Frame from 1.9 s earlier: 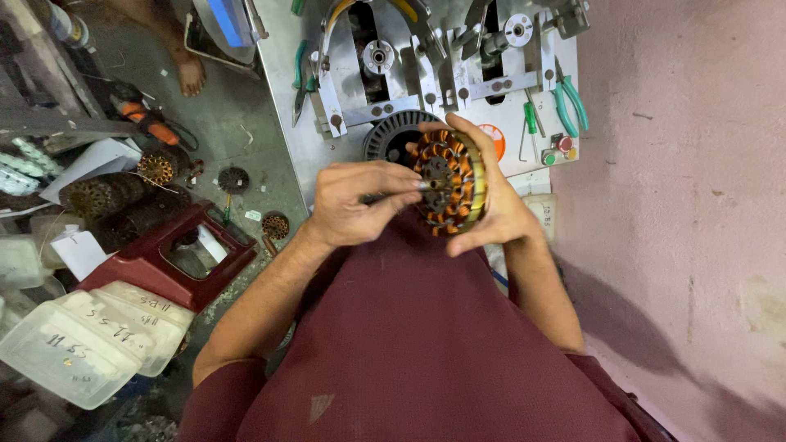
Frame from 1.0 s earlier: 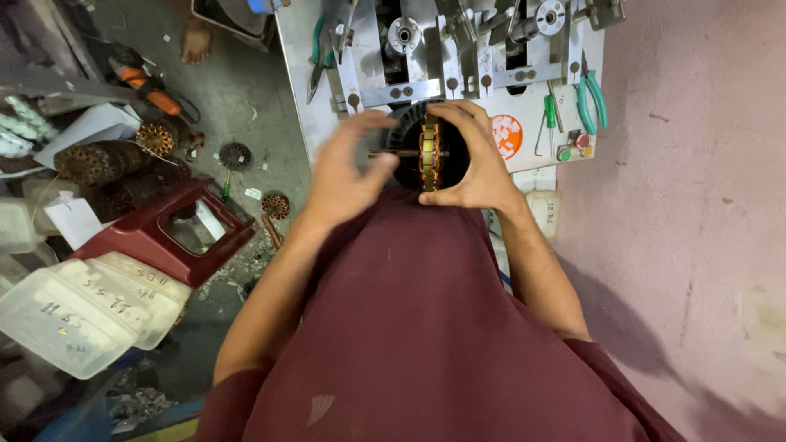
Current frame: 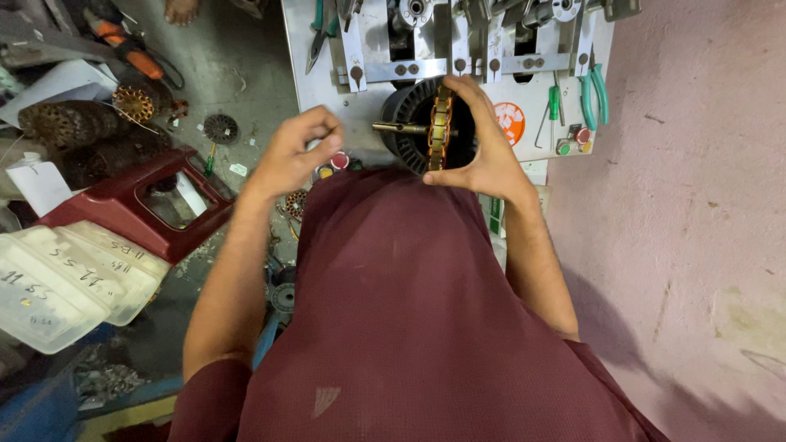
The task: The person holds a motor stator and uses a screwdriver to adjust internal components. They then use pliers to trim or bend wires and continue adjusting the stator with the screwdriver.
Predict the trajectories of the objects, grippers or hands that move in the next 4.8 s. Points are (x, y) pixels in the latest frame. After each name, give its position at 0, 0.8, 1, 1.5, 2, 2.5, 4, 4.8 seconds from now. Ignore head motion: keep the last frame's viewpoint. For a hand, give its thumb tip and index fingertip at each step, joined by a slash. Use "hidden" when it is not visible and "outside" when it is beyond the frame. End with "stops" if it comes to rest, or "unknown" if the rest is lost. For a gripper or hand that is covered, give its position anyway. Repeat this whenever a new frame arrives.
copper-wound motor stator with shaft: (440, 129) (443, 125) (442, 130) (439, 134) (444, 134) (440, 151) (445, 133) (443, 133)
left hand: (345, 140)/(340, 142) (409, 131)/(409, 128) (411, 127)/(406, 128) (390, 120)/(383, 120) (456, 146)/(451, 140) (540, 113)/(560, 91) (440, 145)/(440, 135) (449, 140)/(449, 133)
right hand: (423, 182)/(446, 79) (418, 196)/(417, 191) (470, 157)/(473, 152) (470, 157)/(479, 153) (532, 123)/(541, 116) (541, 131)/(549, 130) (469, 148)/(465, 137) (457, 155)/(462, 147)

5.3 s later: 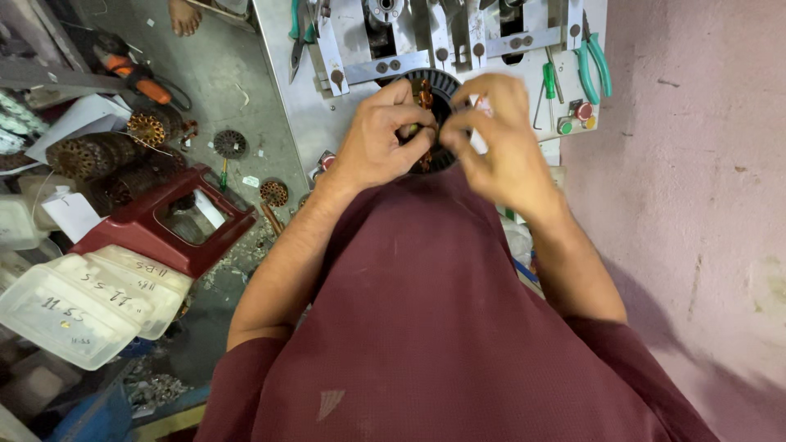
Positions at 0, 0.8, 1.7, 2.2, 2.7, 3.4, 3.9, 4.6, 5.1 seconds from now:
left hand: (428, 136)/(429, 126) (434, 131)/(433, 120) (435, 133)/(436, 120) (438, 127)/(440, 120) (437, 113)/(440, 107) (436, 129)/(442, 103) (381, 104)/(378, 105) (383, 109)/(378, 107) (399, 154)/(398, 132)
right hand: (449, 140)/(454, 135) (452, 122)/(457, 116) (454, 132)/(456, 128) (455, 136)/(457, 133) (464, 136)/(468, 132) (448, 121)/(451, 117) (436, 127)/(448, 108) (437, 127)/(440, 107) (415, 180)/(461, 87)

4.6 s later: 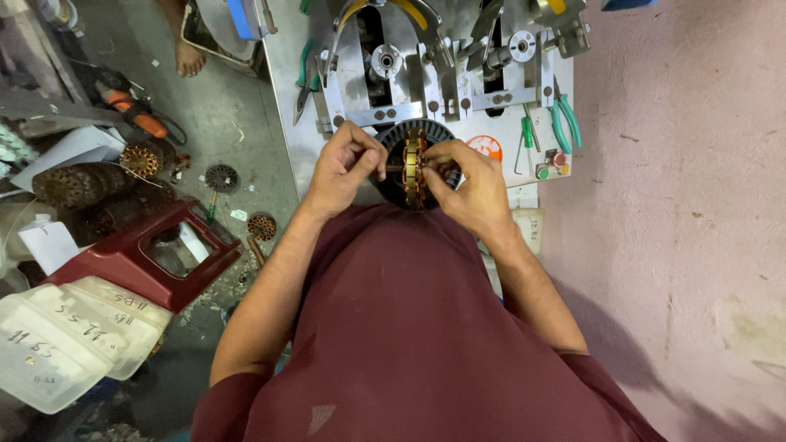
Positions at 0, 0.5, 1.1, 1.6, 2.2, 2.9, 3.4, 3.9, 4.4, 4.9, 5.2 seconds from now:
left hand: (379, 153)/(374, 151) (392, 193)/(391, 173) (352, 206)/(349, 206) (278, 212)/(278, 210) (388, 179)/(390, 171) (411, 167)/(406, 164) (423, 177)/(417, 162) (418, 167)/(413, 164) (418, 172)/(412, 167) stops
right hand: (427, 170)/(430, 153) (406, 216)/(448, 137) (408, 186)/(456, 143) (391, 210)/(382, 204) (450, 171)/(455, 167) (479, 158)/(479, 149) (476, 139)/(489, 128) (479, 139)/(498, 127) (437, 160)/(435, 153) (438, 175)/(439, 170) (434, 171)/(434, 166)

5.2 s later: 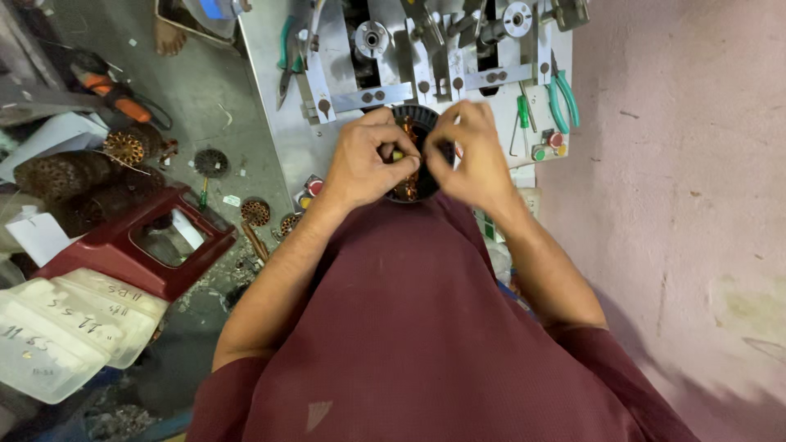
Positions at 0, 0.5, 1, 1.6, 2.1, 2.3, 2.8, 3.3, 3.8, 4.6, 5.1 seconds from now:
teal-handled cutting pliers: (560, 93) (560, 93) (560, 93) (560, 93) (560, 93) (560, 93) (560, 93) (560, 93) (560, 93) (579, 86) (528, 203)
left hand: (413, 160)/(410, 152) (412, 163)/(410, 155) (415, 165)/(410, 155) (415, 165)/(413, 155) (421, 131)/(426, 122) (436, 121)/(440, 106) (386, 121)/(385, 118) (381, 151)/(388, 130) (359, 152)/(358, 148) (417, 147)/(411, 134) (415, 140)/(417, 132)
right hand: (432, 154)/(432, 149) (432, 155)/(435, 151) (430, 164)/(429, 163) (433, 167)/(433, 162) (450, 162)/(453, 155) (438, 147)/(442, 140) (425, 149)/(434, 144) (492, 128)/(495, 126) (519, 131)/(523, 128) (584, 100)/(582, 99) (506, 244)/(508, 230)

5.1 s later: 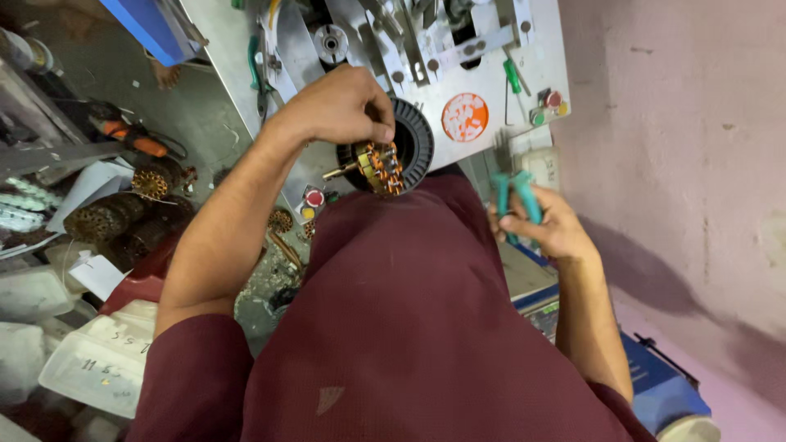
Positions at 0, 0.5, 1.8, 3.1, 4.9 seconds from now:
copper-wound motor stator with shaft: (379, 166) (373, 161) (374, 163) (374, 165) (460, 259)
teal-handled cutting pliers: (511, 184) (422, 181) (418, 177) (420, 175) (554, 165)
left hand: (386, 137)/(388, 127) (397, 133)/(396, 130) (402, 119)/(404, 112) (405, 116)/(403, 114) outside
right hand: (506, 224)/(505, 210) (446, 209)/(440, 206) (439, 198)/(436, 197) (436, 196)/(439, 198) (551, 181)/(558, 165)

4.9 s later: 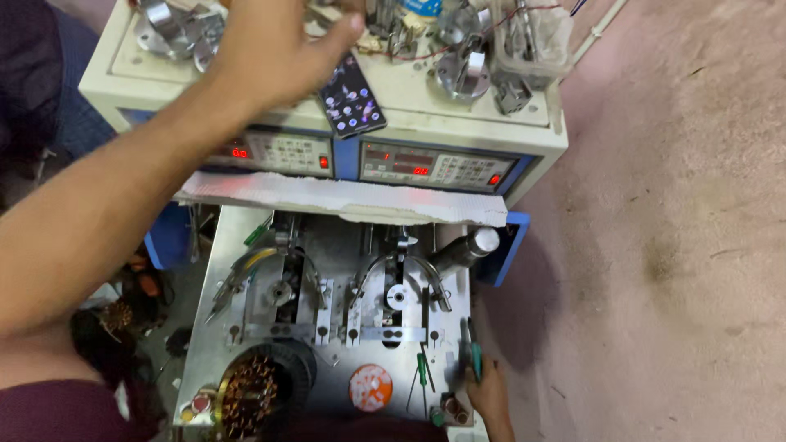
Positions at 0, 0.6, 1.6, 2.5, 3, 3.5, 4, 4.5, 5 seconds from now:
copper-wound motor stator with shaft: (248, 395) (238, 321) (249, 310) (247, 337) (243, 328) (237, 326) (235, 326) (244, 326) (245, 327)
teal-handled cutting pliers: (473, 354) (453, 219) (470, 257) stops
green-handled screwdriver: (422, 376) (422, 376) (422, 376) (460, 269) (454, 307) (346, 334) (322, 358) (357, 344) (364, 323)
left hand: (348, 59)/(340, 48) (207, 317)/(210, 281) (236, 336)/(233, 335) (283, 377)/(252, 288) (279, 361)/(256, 282) (249, 368)/(260, 294) (227, 337)/(251, 314) (229, 329)/(258, 308) (230, 329)/(260, 289)
right hand: (469, 368)/(479, 355) (451, 247)/(455, 233) (430, 285)/(438, 277) (453, 283)/(457, 275) (414, 320)/(446, 312) (264, 343)/(295, 347) (247, 354)/(212, 398) (263, 333)/(269, 333) (276, 319)/(289, 301)

